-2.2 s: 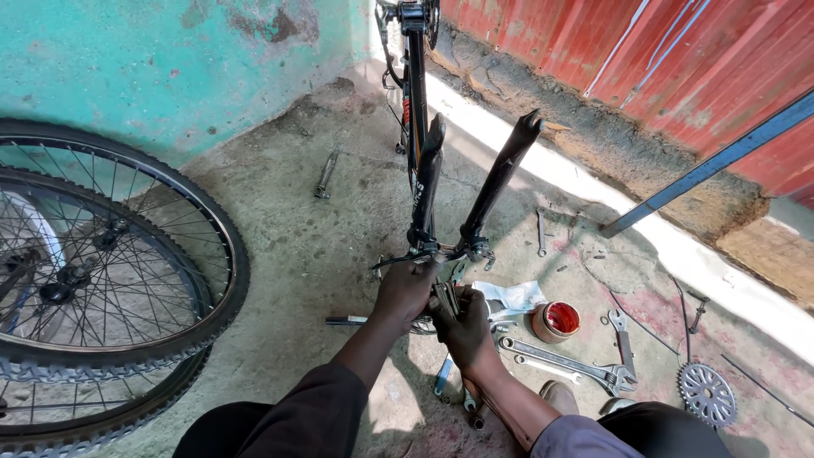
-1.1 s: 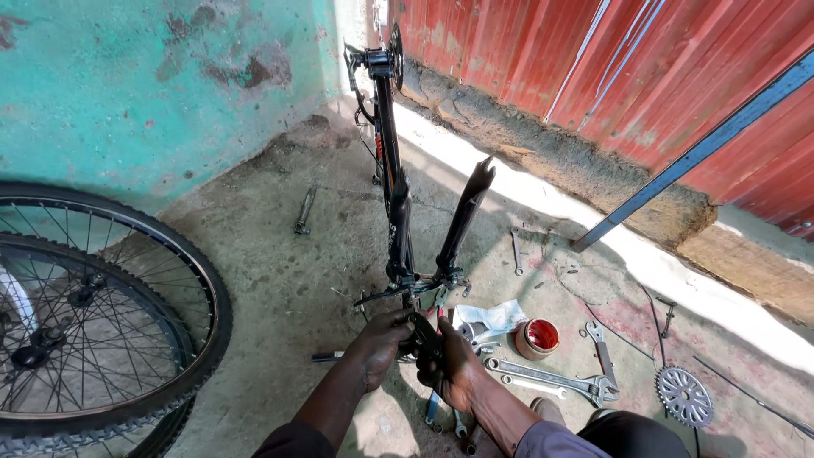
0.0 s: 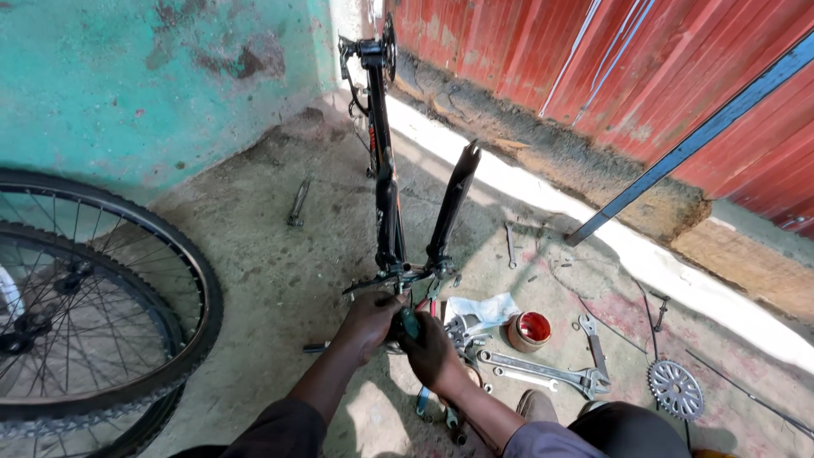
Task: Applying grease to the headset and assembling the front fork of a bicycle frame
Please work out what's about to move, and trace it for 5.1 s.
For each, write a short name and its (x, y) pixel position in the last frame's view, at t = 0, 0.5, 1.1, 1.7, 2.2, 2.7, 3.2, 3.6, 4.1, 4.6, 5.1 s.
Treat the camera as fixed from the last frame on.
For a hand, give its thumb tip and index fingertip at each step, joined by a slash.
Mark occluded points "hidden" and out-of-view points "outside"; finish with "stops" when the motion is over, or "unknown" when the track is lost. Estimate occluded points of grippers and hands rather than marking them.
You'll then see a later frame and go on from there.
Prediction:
green and black folding hex key set: (408, 324) (406, 323) (402, 322) (407, 322) (410, 333) (411, 338) (410, 323) (413, 339) stops
left hand: (400, 299)/(401, 313) (399, 304)/(400, 312) (396, 292)/(401, 301) (390, 298)/(390, 305) (402, 301)/(408, 315) (412, 310)/(395, 319) (386, 296)/(399, 307) (397, 310)/(405, 314) (408, 318)/(404, 317) (397, 293)/(395, 318) (396, 309)/(400, 317)
right hand: (402, 335)/(396, 329) (402, 337)/(400, 318) (411, 319)/(410, 313) (403, 328)/(410, 323) (424, 312)/(397, 321) (420, 312)/(409, 316) (401, 333)/(413, 326) (425, 321)/(407, 326) (428, 307)/(400, 332) (399, 322)/(413, 321) (414, 321)/(403, 323)

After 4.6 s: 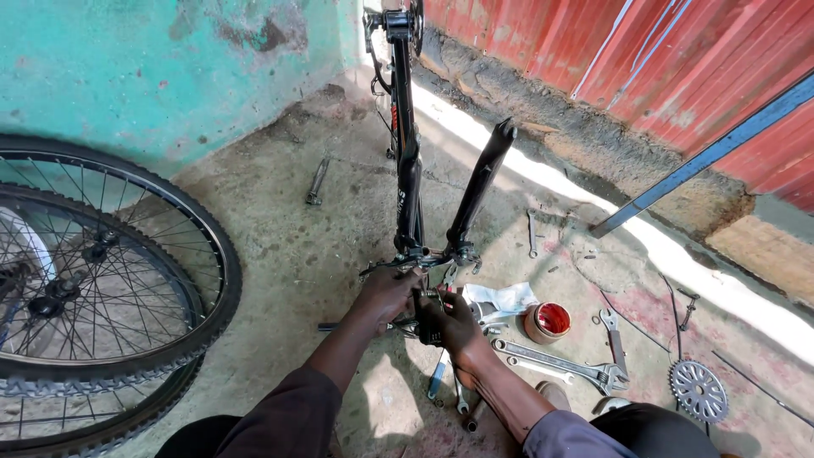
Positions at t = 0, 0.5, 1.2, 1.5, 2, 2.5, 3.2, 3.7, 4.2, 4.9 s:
green and black folding hex key set: (424, 314) (427, 318) (429, 315) (430, 300) (431, 303) (427, 298) (435, 308) (428, 317) (434, 311) (424, 294)
left hand: (416, 268)/(414, 293) (416, 283)/(419, 292) (435, 277)/(426, 292) (413, 267)/(416, 288) (423, 275)/(423, 287) (418, 280)/(420, 294) (423, 288)/(433, 300) (433, 279)/(421, 299) (432, 284)/(438, 290) (407, 271)/(410, 292)
right hand: (419, 297)/(433, 297) (435, 296)/(422, 298) (431, 299)/(429, 298) (425, 309)/(422, 298) (425, 311)/(429, 293) (424, 318)/(426, 288) (445, 302)/(421, 300) (441, 309)/(426, 303) (456, 292)/(422, 314) (426, 296)/(421, 300)

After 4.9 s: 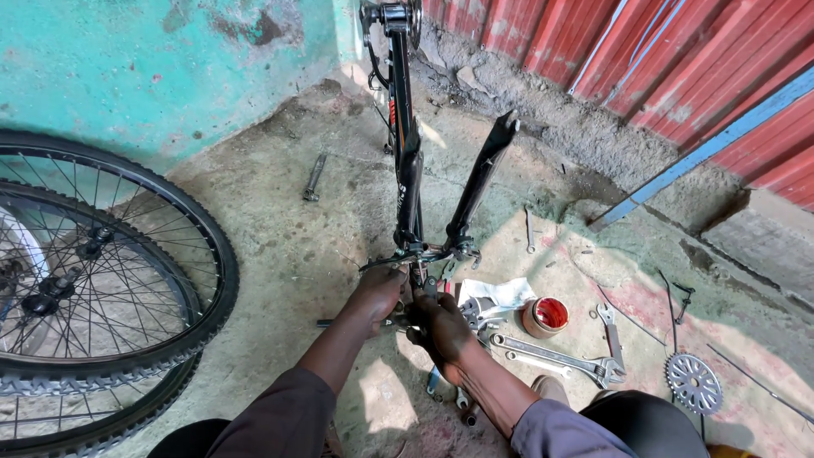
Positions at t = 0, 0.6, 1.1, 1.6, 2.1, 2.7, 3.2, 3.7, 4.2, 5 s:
green and black folding hex key set: (420, 294) (427, 310) (426, 301) (427, 304) (419, 312) (422, 300) (426, 308) (422, 303) stops
left hand: (403, 271)/(406, 292) (426, 285)/(428, 296) (423, 262)/(413, 293) (411, 272)/(420, 286) (429, 270)/(409, 292) (402, 266)/(407, 280) (428, 280)/(428, 289) (402, 266)/(410, 288) (413, 277)/(430, 283) (400, 275)/(412, 285)
right hand: (421, 295)/(417, 299) (454, 274)/(416, 301) (418, 296)/(408, 304) (442, 287)/(413, 290) (428, 289)/(412, 301) (431, 277)/(418, 283) (455, 285)/(413, 306) (414, 306)/(427, 297) (436, 288)/(426, 290) (431, 296)/(419, 297)

